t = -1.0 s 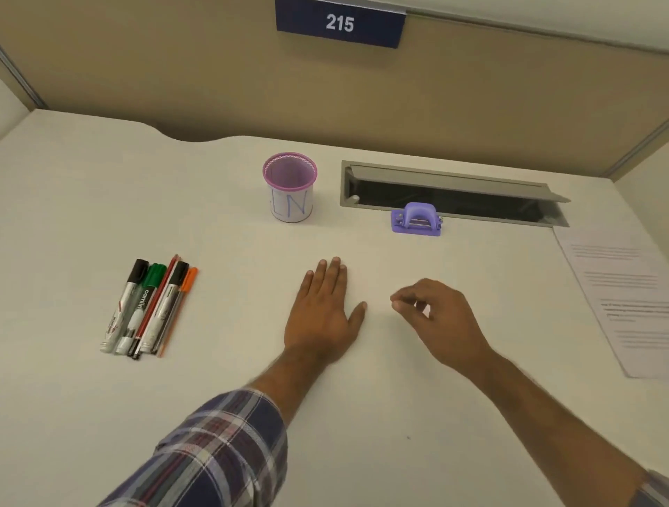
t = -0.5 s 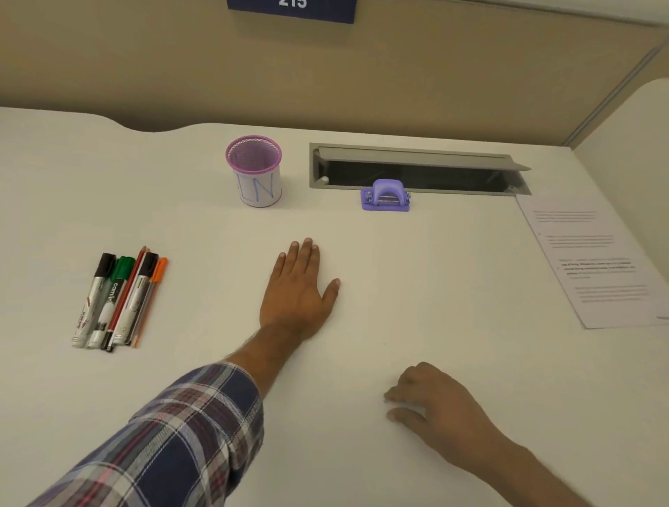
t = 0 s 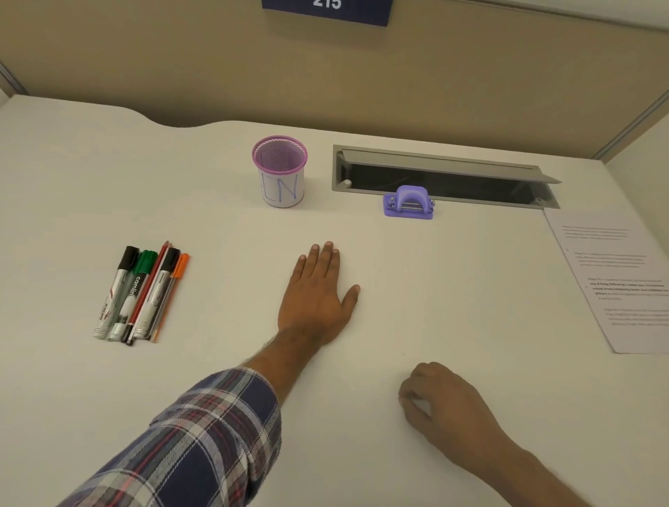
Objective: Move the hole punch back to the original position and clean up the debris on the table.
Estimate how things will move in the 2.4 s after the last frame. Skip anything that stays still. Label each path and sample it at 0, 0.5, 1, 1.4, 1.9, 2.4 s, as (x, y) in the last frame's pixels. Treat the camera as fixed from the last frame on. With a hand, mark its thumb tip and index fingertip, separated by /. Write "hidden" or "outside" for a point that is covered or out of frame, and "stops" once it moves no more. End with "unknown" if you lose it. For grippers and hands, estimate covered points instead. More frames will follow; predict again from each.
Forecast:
tiny paper debris: (401, 397) (403, 351) (411, 341) (417, 333) (424, 323) (353, 197)
right hand: (404, 398)/(404, 405) (406, 352)/(402, 353) (408, 345)/(409, 357) (408, 345)/(409, 352) (430, 323)/(430, 334) (356, 192)/(355, 201)

